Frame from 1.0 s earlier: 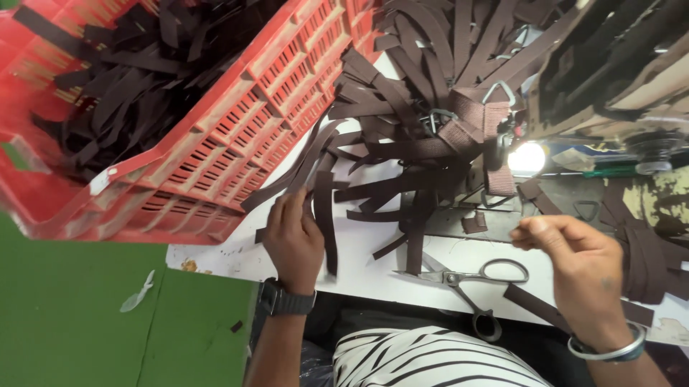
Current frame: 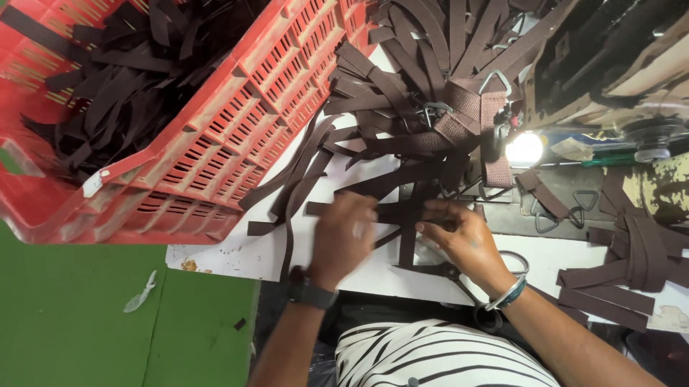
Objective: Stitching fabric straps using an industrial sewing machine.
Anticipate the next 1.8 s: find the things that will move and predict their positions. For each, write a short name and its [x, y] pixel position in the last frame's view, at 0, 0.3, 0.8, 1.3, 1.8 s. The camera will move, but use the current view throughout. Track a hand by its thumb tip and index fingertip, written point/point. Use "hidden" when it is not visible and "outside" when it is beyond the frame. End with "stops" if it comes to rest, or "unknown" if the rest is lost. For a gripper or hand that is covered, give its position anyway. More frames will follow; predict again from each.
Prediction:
dark brown fabric strap: [383, 214] [381, 218] [525, 236] [567, 209] [553, 210]
left hand: [370, 217]/[376, 204] [421, 226]/[420, 214] [486, 221]/[480, 183] [497, 185]/[499, 188] [494, 184]/[495, 195]
right hand: [419, 229]/[427, 209] [424, 232]/[421, 220] [514, 252]/[514, 226] [558, 192]/[550, 172] [533, 184]/[521, 172]

